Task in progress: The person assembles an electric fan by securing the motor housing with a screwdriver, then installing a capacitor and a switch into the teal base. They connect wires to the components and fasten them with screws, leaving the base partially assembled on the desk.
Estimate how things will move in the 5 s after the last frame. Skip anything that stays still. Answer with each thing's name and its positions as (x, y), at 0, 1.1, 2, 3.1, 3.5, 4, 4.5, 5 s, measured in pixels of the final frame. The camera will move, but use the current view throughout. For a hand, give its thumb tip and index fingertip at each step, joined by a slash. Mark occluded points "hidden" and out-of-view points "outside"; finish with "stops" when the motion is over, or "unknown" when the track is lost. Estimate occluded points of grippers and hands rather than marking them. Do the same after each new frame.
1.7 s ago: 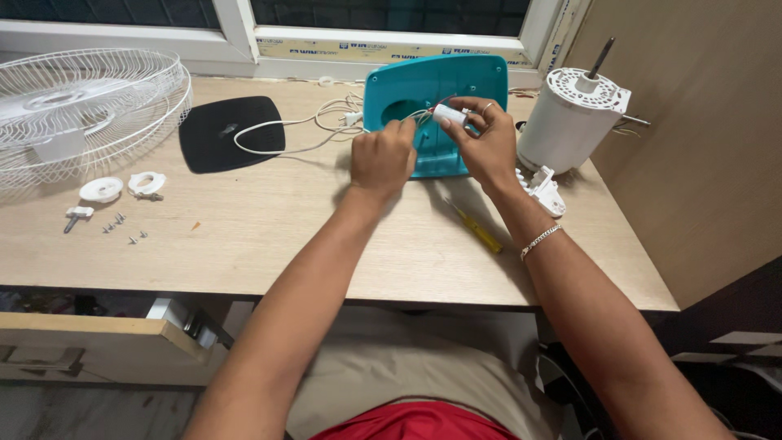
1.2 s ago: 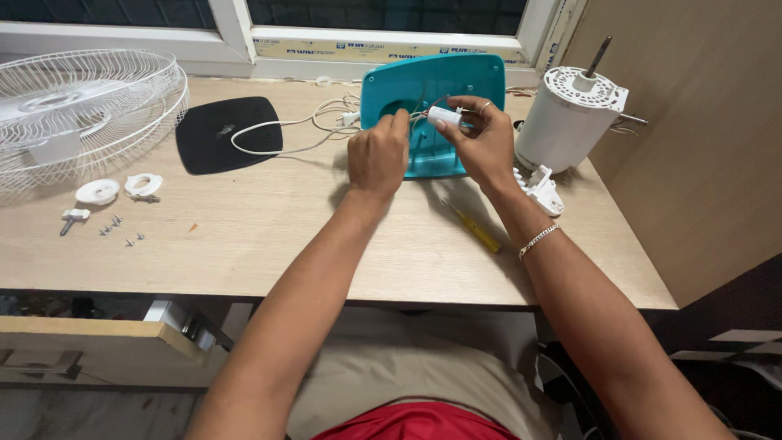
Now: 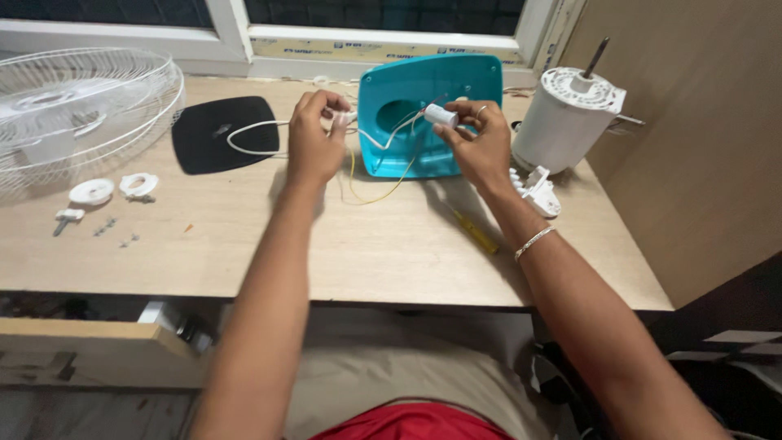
white cylindrical capacitor: (440, 116) (436, 118) (431, 122) (406, 130) (407, 128) (410, 127) (407, 133) (402, 133)
left hand: (346, 112)/(344, 106) (381, 134)/(372, 131) (390, 131)/(365, 103) (364, 130)/(338, 85) (381, 125)/(363, 95) (401, 139)/(386, 118) (395, 143)/(386, 132) (325, 88)/(316, 69)
right hand: (436, 129)/(445, 109) (433, 129)/(440, 111) (431, 131)/(440, 113) (407, 147)/(424, 110) (408, 145)/(418, 122) (414, 139)/(420, 121) (421, 130)/(427, 118) (418, 131)/(421, 122)

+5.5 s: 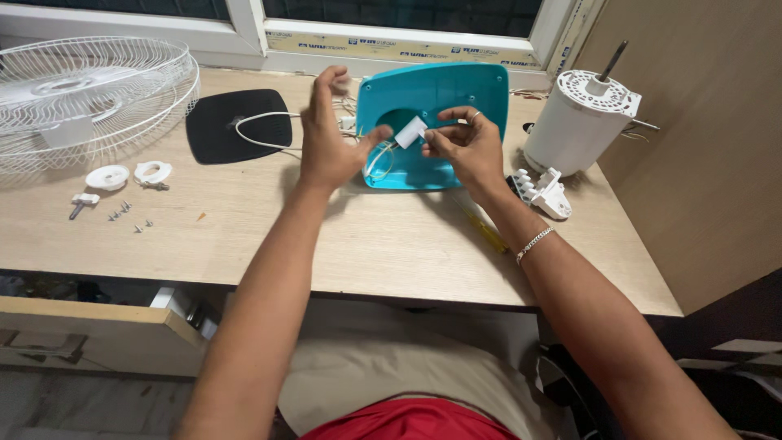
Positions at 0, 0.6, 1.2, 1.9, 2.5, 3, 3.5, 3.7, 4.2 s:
white cylindrical capacitor: (411, 132) (410, 142) (405, 145) (403, 137) (404, 138) (390, 142) stops
left hand: (397, 134)/(350, 71) (422, 155)/(405, 131) (411, 145)/(393, 151) (410, 145)/(392, 147) (408, 148)/(391, 148) (397, 150)/(379, 150) stops
right hand: (429, 132)/(439, 118) (429, 138)/(445, 117) (454, 109)/(464, 97) (187, 197)/(177, 192) (149, 224)/(128, 210) (138, 228)/(138, 229) (158, 223)/(151, 228) (169, 219)/(161, 224) (215, 188)/(202, 184)

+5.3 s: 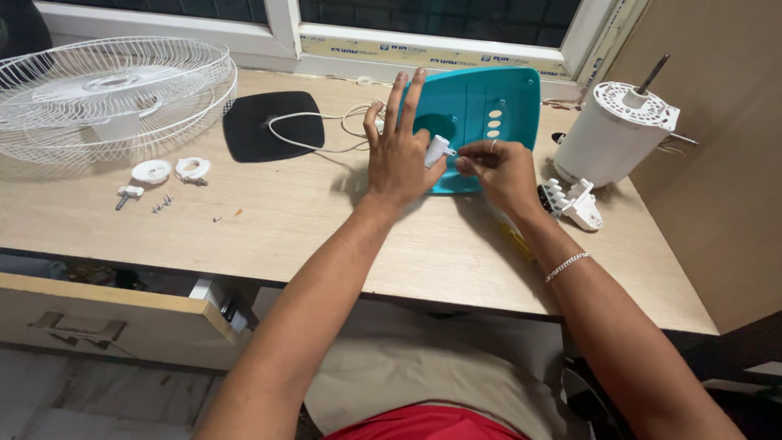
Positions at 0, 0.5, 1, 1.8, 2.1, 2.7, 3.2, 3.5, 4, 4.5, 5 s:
right hand: (466, 160)/(461, 153) (464, 159)/(461, 155) (462, 162)/(458, 155) (448, 155)/(459, 155) (453, 157)/(462, 152) (454, 155)/(457, 151) (458, 156)/(453, 150) (458, 161)/(458, 147) (463, 160)/(454, 150) stops

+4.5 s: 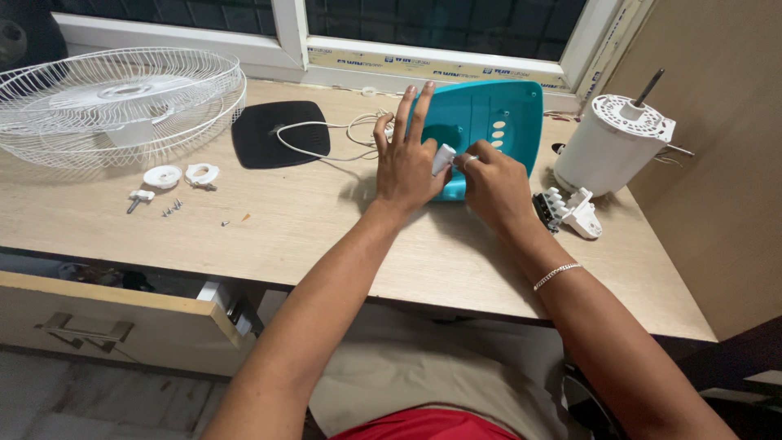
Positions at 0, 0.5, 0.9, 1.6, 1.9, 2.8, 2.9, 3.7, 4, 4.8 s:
yellow-handled screwdriver: (515, 246) (515, 246) (515, 246) (515, 246) (515, 246) (495, 178) (492, 180) (484, 179) (483, 177) (491, 184)
right hand: (467, 168)/(455, 161) (467, 168)/(458, 162) (467, 169)/(456, 161) (460, 165)/(461, 161) (494, 177)/(506, 177) (487, 184)/(487, 171) (484, 186)/(482, 174) (484, 187)/(478, 174) (484, 187)/(478, 172) (479, 189)/(491, 174)

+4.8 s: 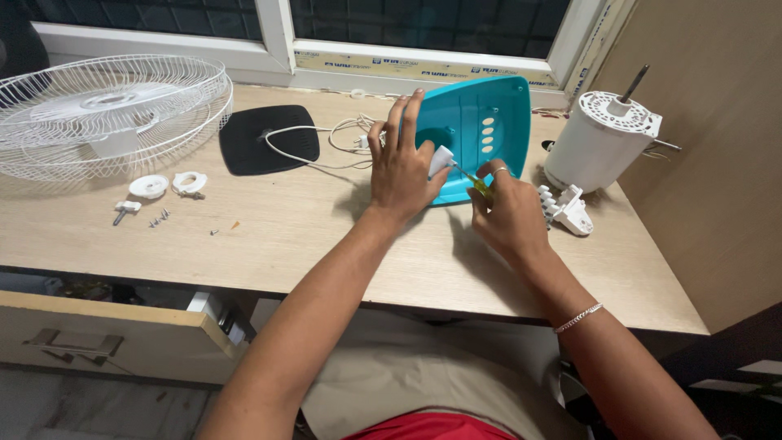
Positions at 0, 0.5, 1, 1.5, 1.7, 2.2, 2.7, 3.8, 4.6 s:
left hand: (450, 169)/(429, 159) (440, 140)/(407, 118) (436, 170)/(400, 133) (422, 184)/(410, 155) (423, 183)/(409, 154) (425, 181)/(404, 150) (467, 185)/(430, 133) (447, 187)/(433, 149) (446, 188)/(436, 146)

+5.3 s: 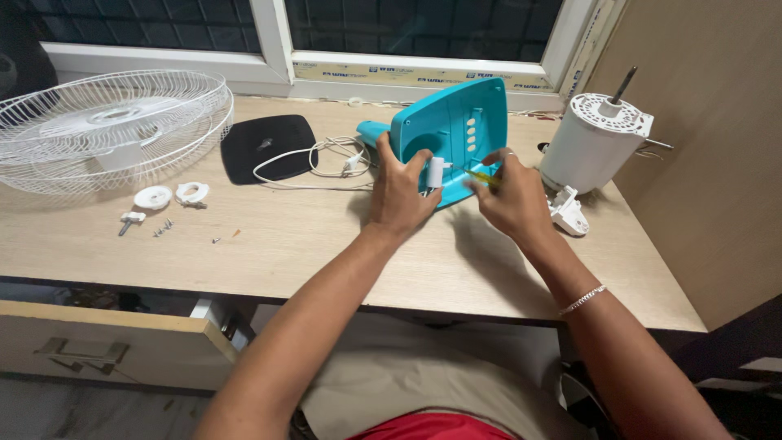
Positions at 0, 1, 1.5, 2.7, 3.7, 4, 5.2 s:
right hand: (470, 181)/(485, 168) (468, 172)/(480, 178) (466, 174)/(478, 175) (466, 180)/(475, 170) (465, 178)/(474, 169) (462, 177)/(468, 174) (468, 179)/(466, 169)

